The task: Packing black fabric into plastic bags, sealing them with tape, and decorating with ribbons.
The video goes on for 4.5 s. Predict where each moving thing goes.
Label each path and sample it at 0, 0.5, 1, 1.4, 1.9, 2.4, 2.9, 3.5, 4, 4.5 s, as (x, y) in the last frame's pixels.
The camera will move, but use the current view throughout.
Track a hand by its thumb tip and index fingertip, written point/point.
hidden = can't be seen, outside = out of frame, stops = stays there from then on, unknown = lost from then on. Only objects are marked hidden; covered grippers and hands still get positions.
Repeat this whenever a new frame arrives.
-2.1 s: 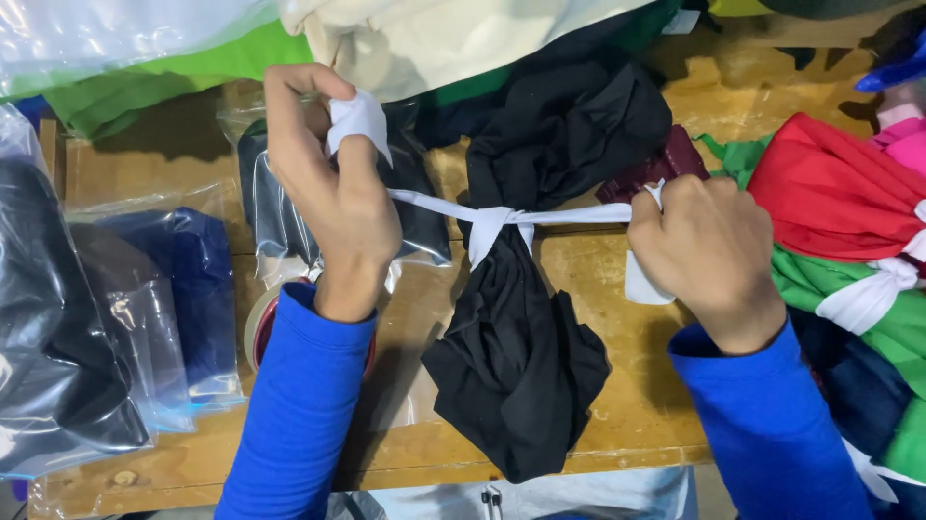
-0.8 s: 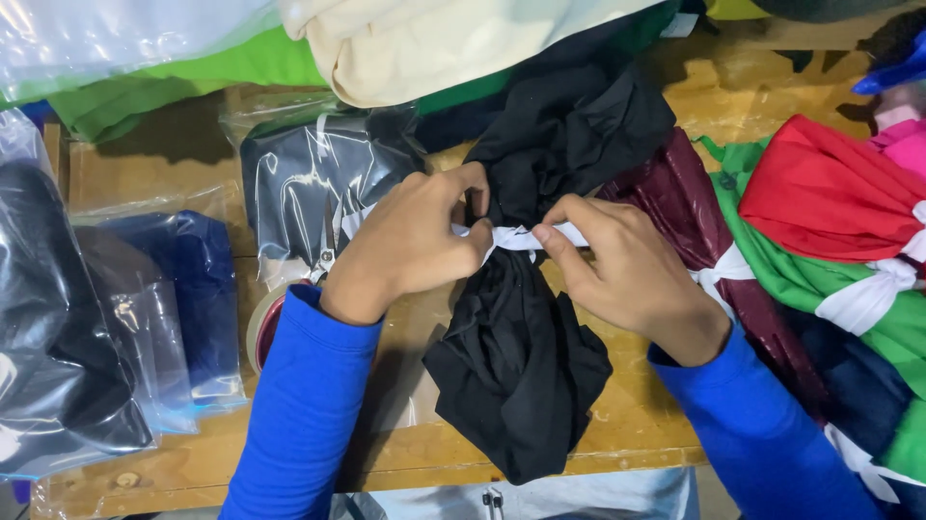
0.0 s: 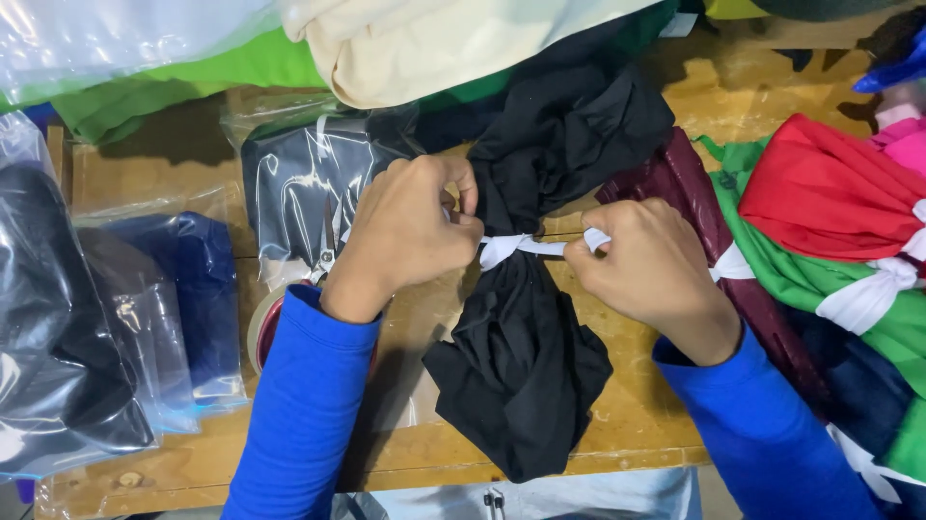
white ribbon: (506, 247) (508, 245) (509, 246) (504, 249) (504, 252) (505, 255) (511, 253) (527, 247) (524, 237) (529, 235)
left hand: (462, 227)/(469, 220) (443, 221)/(449, 220) (487, 219)/(468, 255) (483, 235)/(469, 263) (494, 228)/(457, 264) (483, 238)/(445, 269) (484, 239)/(446, 267) (522, 258)/(507, 268) (520, 267)/(528, 221) (532, 266)/(572, 236)
right hand: (589, 241)/(621, 268) (600, 245)/(600, 255) (571, 222)/(583, 220) (535, 246)/(536, 242) (536, 249)/(554, 267) (561, 250)/(592, 271) (560, 253)/(594, 267) (550, 228)/(546, 265) (545, 211)/(547, 197) (556, 198)/(537, 195)

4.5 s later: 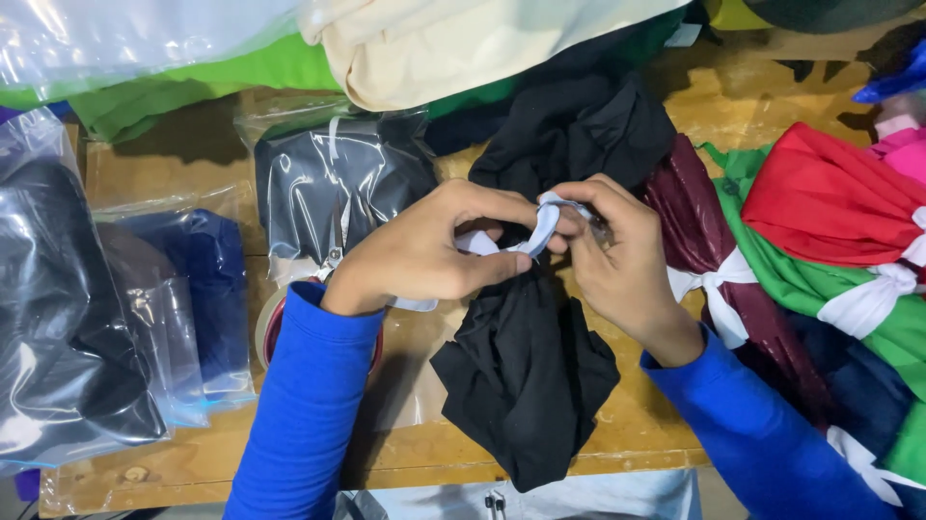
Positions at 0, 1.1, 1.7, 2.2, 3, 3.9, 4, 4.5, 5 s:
white ribbon: (538, 235) (530, 228) (522, 234) (528, 234) (524, 214) (524, 220) (529, 220) (514, 244) (518, 224)
left hand: (542, 265)/(583, 236) (510, 221)/(561, 198) (463, 172)/(473, 180) (513, 219)/(475, 283) (528, 217)/(540, 255) (505, 207)/(527, 210) (522, 228)/(545, 214) (492, 185)/(505, 216) (525, 226)/(547, 204)
right hand: (565, 200)/(546, 197) (544, 239)/(544, 268) (521, 230)/(514, 258) (533, 227)/(511, 237) (519, 257)/(500, 263) (530, 235)/(503, 236) (531, 238)/(508, 241) (548, 213)/(517, 221) (533, 233)/(512, 259)

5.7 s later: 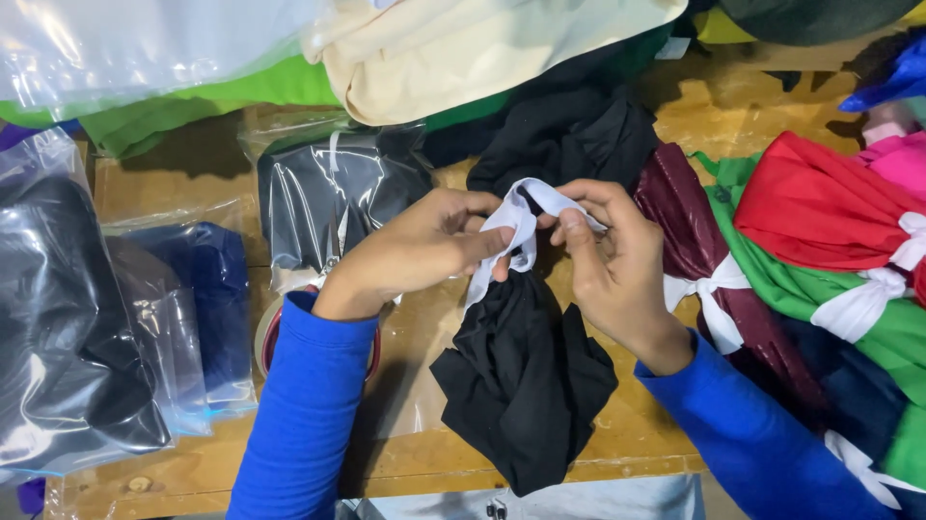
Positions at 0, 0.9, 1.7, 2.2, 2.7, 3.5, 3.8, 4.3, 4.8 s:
white ribbon: (515, 225) (510, 225) (513, 235) (524, 233) (517, 239) (524, 244) (522, 241) (516, 217) (523, 208)
left hand: (515, 237)/(535, 229) (510, 222)/(511, 213) (532, 240)/(541, 205) (552, 247)/(543, 226) (524, 227)/(523, 217) (523, 216)/(519, 221) (517, 212)/(520, 210) (504, 212)/(509, 198) (511, 196)/(535, 225)
right hand: (572, 210)/(555, 189) (511, 247)/(507, 266) (524, 254)/(499, 272) (551, 209)/(518, 222) (529, 235)/(507, 221) (527, 260)/(528, 257) (535, 248)/(521, 251) (526, 233)/(516, 211) (547, 215)/(530, 237)

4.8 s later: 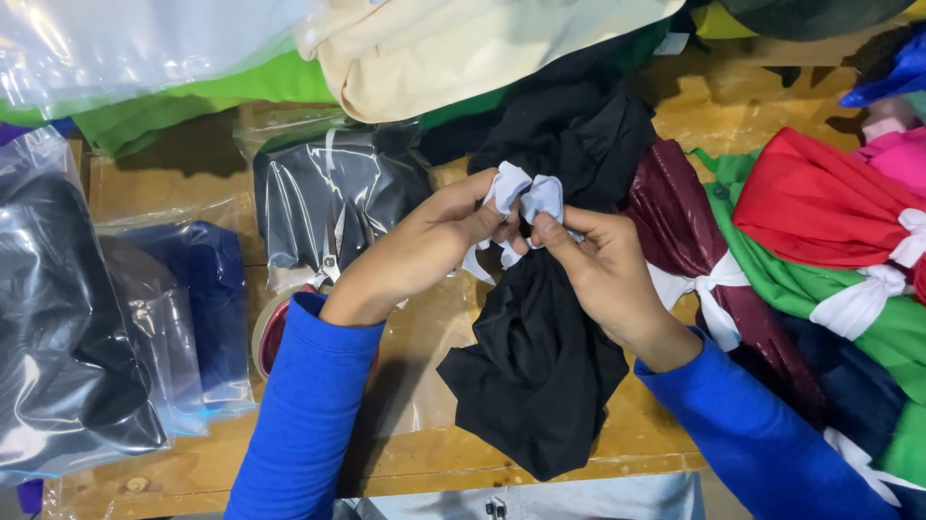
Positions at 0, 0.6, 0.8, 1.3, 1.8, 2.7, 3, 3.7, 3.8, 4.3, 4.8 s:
white ribbon: (521, 205) (518, 211) (517, 213) (529, 232) (513, 227) (517, 229) (517, 232) (531, 215) (531, 218) (536, 239) (523, 232)
left hand: (508, 194)/(533, 223) (536, 258)/(518, 227) (525, 236)/(508, 232) (546, 265)/(523, 244) (516, 210)/(505, 212) (496, 203)/(518, 188) (493, 180)/(535, 186) (534, 211)/(532, 196) (531, 212)/(537, 203) (540, 255)/(527, 194) (539, 240)/(534, 208)
right hand: (545, 212)/(528, 235) (534, 219)/(531, 198) (546, 209)/(545, 192) (567, 203)/(565, 192) (538, 232)/(512, 221) (534, 219)/(514, 215) (543, 210)/(521, 212) (555, 219)/(527, 220) (548, 217)/(514, 213) (538, 238)/(529, 200) (555, 213)/(530, 267)

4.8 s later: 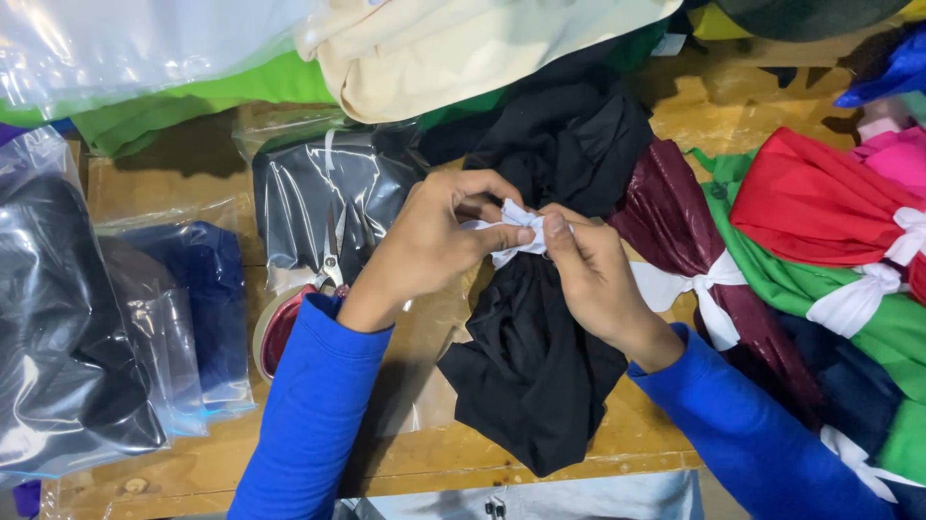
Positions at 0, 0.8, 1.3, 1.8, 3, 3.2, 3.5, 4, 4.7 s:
white ribbon: (521, 231) (520, 236) (524, 242) (521, 243) (516, 236) (516, 236) (521, 241) (522, 247) (533, 247)
left hand: (537, 239)/(532, 208) (530, 227)/(532, 216) (527, 218)/(529, 225) (524, 214)/(522, 232) (498, 204)/(499, 225) (494, 208)/(497, 230) (497, 222)/(491, 245) (499, 231)/(484, 250) (488, 243)/(458, 255)
right hand: (553, 213)/(528, 266) (540, 214)/(520, 229) (516, 256)/(510, 262) (514, 252)/(529, 272) (526, 230)/(542, 230) (528, 234)/(547, 234) (545, 250)/(563, 244) (572, 255)/(589, 254) (595, 249)/(625, 266)

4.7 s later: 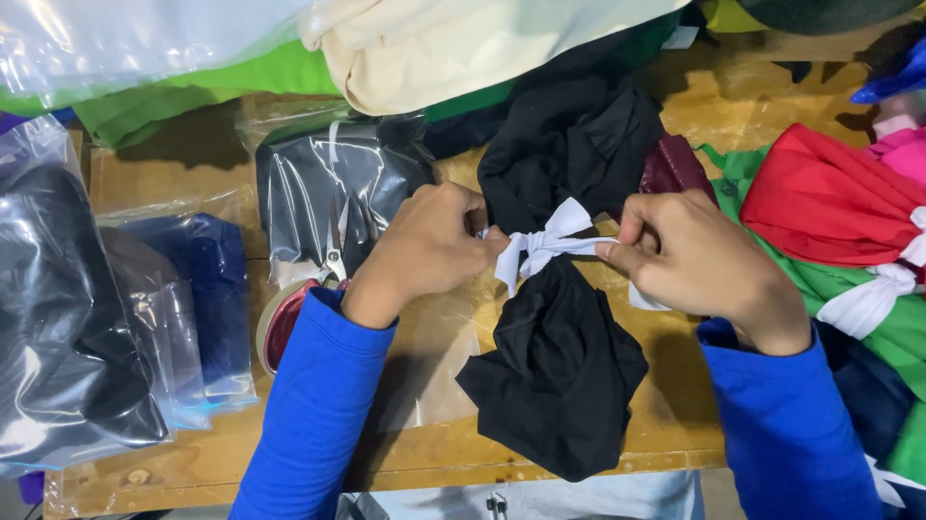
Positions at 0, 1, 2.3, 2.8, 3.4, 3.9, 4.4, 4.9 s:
black fabric bundle: (556, 276) (559, 278) (559, 279) (582, 270) stops
white ribbon: (541, 244) (546, 244) (546, 246) (559, 236) (558, 240) (558, 242) (559, 239) (551, 238)
left hand: (495, 240)/(465, 251) (495, 239)/(499, 242) (501, 233)/(490, 261) (522, 235)/(481, 276) (524, 251)/(482, 287) (521, 257)/(477, 291) (519, 252)/(480, 296) (502, 174)/(479, 207)
right hand: (603, 247)/(634, 264) (597, 259)/(606, 240) (578, 256)/(593, 267) (604, 231)/(622, 253) (607, 236)/(620, 254) (609, 238)/(618, 256) (606, 234)/(619, 252) (593, 227)/(592, 219)

